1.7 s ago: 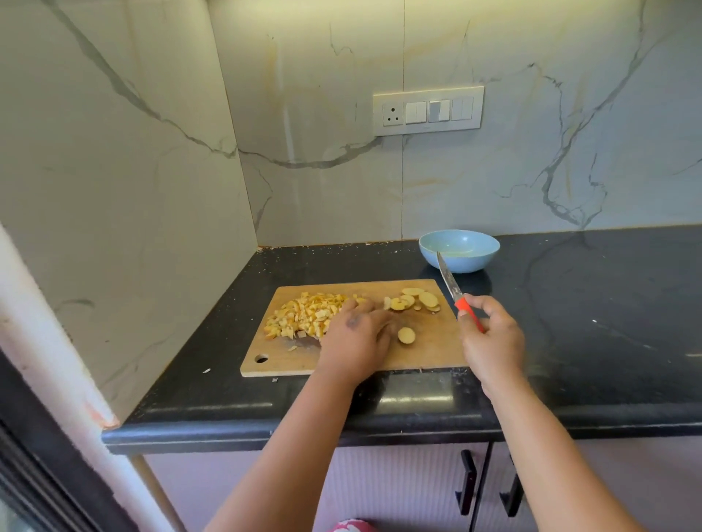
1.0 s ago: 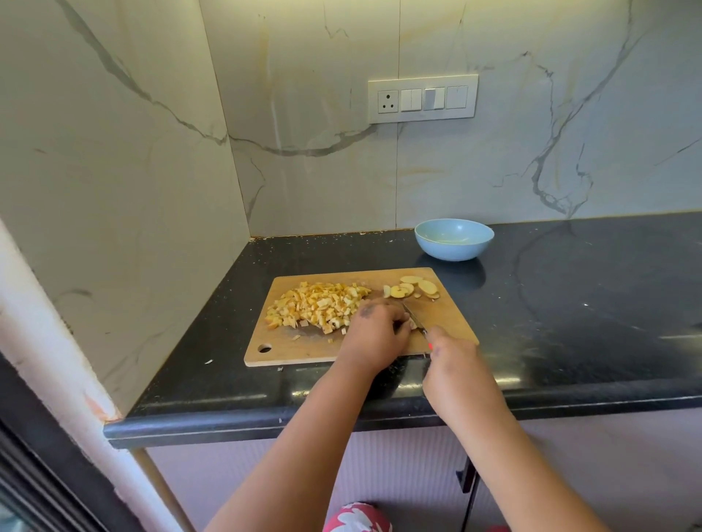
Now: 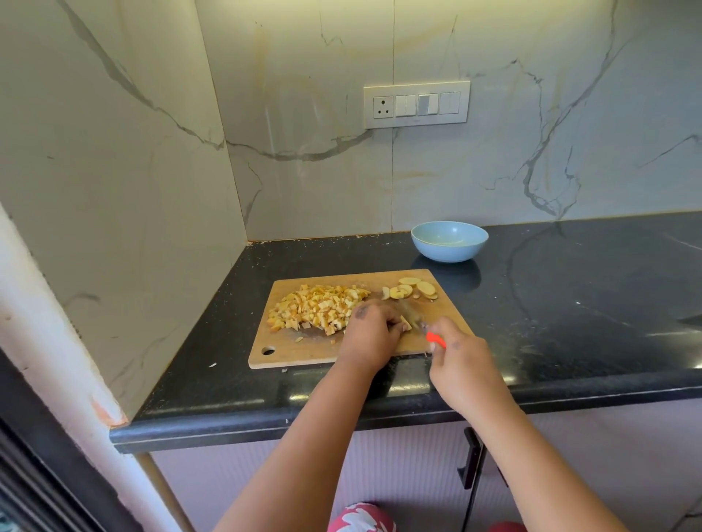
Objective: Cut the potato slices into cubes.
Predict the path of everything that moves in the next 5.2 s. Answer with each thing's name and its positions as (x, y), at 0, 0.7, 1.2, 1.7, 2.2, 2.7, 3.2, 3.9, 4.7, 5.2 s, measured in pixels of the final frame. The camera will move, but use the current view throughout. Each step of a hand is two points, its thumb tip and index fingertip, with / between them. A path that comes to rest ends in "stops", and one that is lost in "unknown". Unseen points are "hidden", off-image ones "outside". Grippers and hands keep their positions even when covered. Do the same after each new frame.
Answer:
orange-handled knife: (423, 329) (410, 329) (459, 310) (459, 289) (457, 293) (457, 295) (455, 296) (454, 296) (426, 328) (417, 334)
left hand: (404, 323)/(397, 332) (399, 320)/(398, 327) (404, 317)/(402, 319) (402, 309)/(397, 302) (412, 296)/(402, 302) (409, 314)/(414, 310) (402, 320)/(391, 311) (416, 314)/(399, 296) (400, 318)/(398, 305) (398, 314)/(394, 310)
right hand: (437, 341)/(428, 331) (430, 352)/(417, 338) (476, 324)/(466, 316) (468, 304)/(462, 294) (463, 305)/(458, 295) (463, 307)/(457, 296) (460, 308)/(456, 298) (460, 308)/(455, 299) (437, 337)/(431, 339) (435, 352)/(422, 340)

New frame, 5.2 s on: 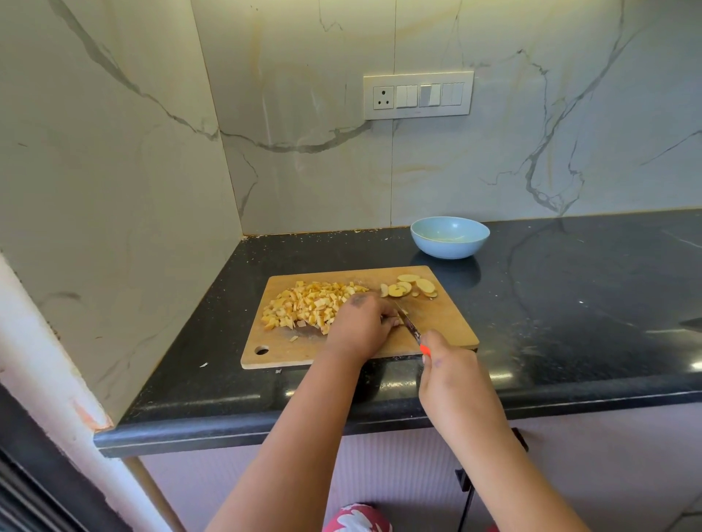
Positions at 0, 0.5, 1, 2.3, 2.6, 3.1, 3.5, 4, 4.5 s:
orange-handled knife: (417, 336) (418, 327) (410, 333) (446, 280) (449, 279) (458, 273) (460, 274) (461, 274) (432, 310)
oval potato slice: (426, 285) (426, 285) (426, 285) (426, 285) (426, 285) (426, 285) (420, 287) (413, 288) (389, 322)
left hand: (396, 314)/(393, 309) (393, 316)/(394, 313) (390, 315)/(387, 315) (442, 327)/(412, 297) (380, 279)/(364, 275) (403, 278)/(404, 264) (436, 290)/(424, 265) (411, 279)/(409, 268) (385, 322)/(381, 312)
right hand: (435, 354)/(422, 342) (427, 344)/(421, 334) (424, 353)/(414, 342) (456, 289)/(449, 283) (457, 287)/(451, 282) (467, 285)/(461, 277) (469, 284)/(464, 276) (468, 283)/(465, 277) (441, 326)/(433, 312)

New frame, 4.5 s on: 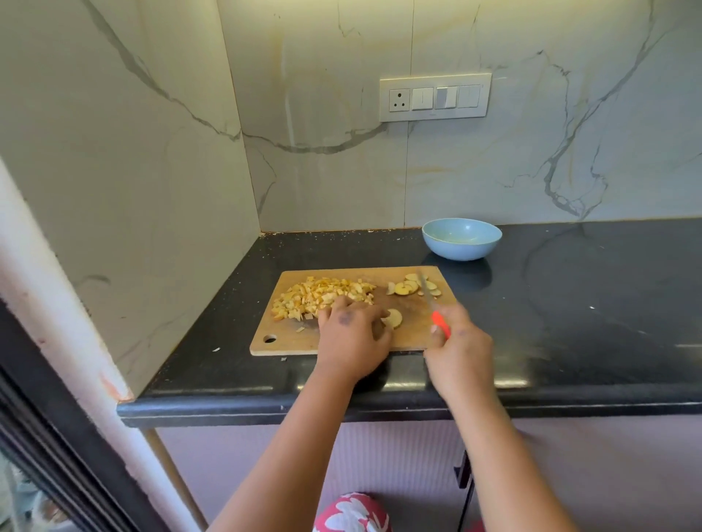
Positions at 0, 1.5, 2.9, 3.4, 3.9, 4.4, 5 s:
orange-handled knife: (433, 308) (389, 318) (448, 285) (438, 320) (421, 322) (413, 326) (411, 320)
left hand: (388, 318)/(385, 309) (376, 323)/(383, 324) (410, 313)/(388, 304) (395, 320)/(407, 310) (395, 316)/(392, 326) (395, 313)/(392, 317) (387, 318)/(391, 319)
right hand: (441, 324)/(434, 310) (410, 344)/(398, 331) (459, 302)/(452, 294) (450, 331)/(440, 325) (432, 335)/(423, 321) (427, 334)/(415, 325) (420, 333)/(410, 323)

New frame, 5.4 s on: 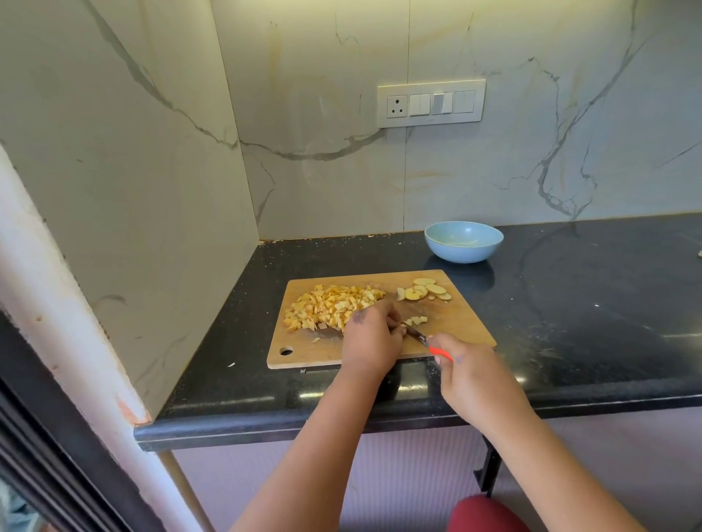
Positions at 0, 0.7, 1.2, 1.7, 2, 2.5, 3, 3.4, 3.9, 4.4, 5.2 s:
orange-handled knife: (423, 340) (458, 275) (456, 284) (461, 282) (473, 280) (472, 281) (472, 280) (470, 288) (448, 331) (442, 336) (442, 334)
oval potato slice: (435, 289) (435, 289) (435, 289) (435, 289) hidden hidden hidden (431, 324) (424, 322) stops
left hand: (400, 324)/(397, 308) (383, 316)/(388, 300) (413, 316)/(401, 290) (385, 285)/(386, 267) (439, 289)/(443, 270) (438, 284)/(446, 277) (409, 282)/(423, 261) (438, 327)/(427, 316) (430, 320)/(420, 314) (419, 319)/(418, 315) (419, 318)/(417, 312)
right hand: (441, 353)/(426, 346) (467, 288)/(461, 280) (463, 292)/(457, 287) (471, 293)/(463, 285) (482, 290)/(476, 283) (480, 291)/(474, 282) (479, 290)/(474, 282) (480, 299)/(473, 289) (463, 346)/(452, 326) (461, 355)/(447, 338) (461, 355)/(448, 335)

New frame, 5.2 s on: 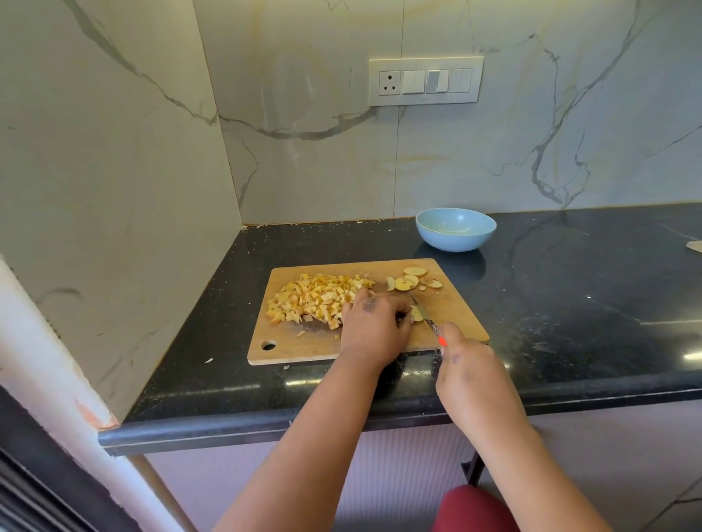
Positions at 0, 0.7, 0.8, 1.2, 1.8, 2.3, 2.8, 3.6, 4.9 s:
orange-handled knife: (434, 328) (438, 311) (439, 317) (432, 328) (417, 314) (437, 315) stops
left hand: (411, 310)/(408, 304) (409, 313)/(408, 304) (409, 313)/(408, 302) (406, 311)/(408, 308) (404, 313)/(407, 310) (416, 318)/(415, 309) (417, 313)/(416, 308) (429, 320)/(422, 297) (425, 324)/(425, 299)
right hand: (454, 350)/(441, 329) (449, 328)/(442, 315) (450, 331)/(442, 323) (448, 349)/(436, 330) (439, 336)/(426, 316) (450, 327)/(440, 321) stops

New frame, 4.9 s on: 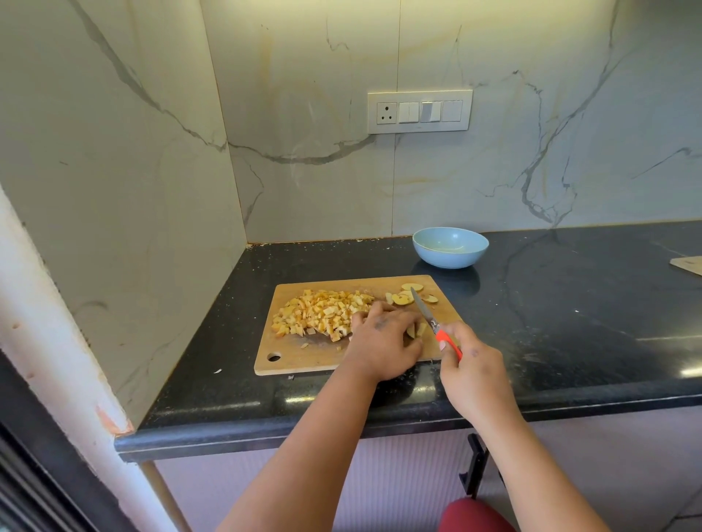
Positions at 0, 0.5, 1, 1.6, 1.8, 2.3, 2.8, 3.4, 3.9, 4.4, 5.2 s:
orange-handled knife: (435, 327) (425, 334) (419, 339) (412, 334) (435, 355) (458, 301) (455, 295) (453, 296) (435, 336) (432, 340) (428, 342)
left hand: (421, 336)/(421, 312) (398, 321)/(393, 302) (394, 320)/(389, 302) (398, 321)/(392, 315) (399, 320)/(392, 313) (422, 324)/(401, 316) (427, 321)/(403, 310) (414, 327)/(419, 311) (411, 324)/(410, 321) stops
right hand: (446, 341)/(437, 330) (436, 349)/(426, 337) (430, 352)/(421, 339) (426, 353)/(417, 340) (450, 363)/(438, 361) (469, 315)/(459, 304) (461, 303)/(457, 294) (462, 306)/(456, 296) (446, 344)/(438, 339) (450, 363)/(437, 347) (450, 361)/(433, 346)

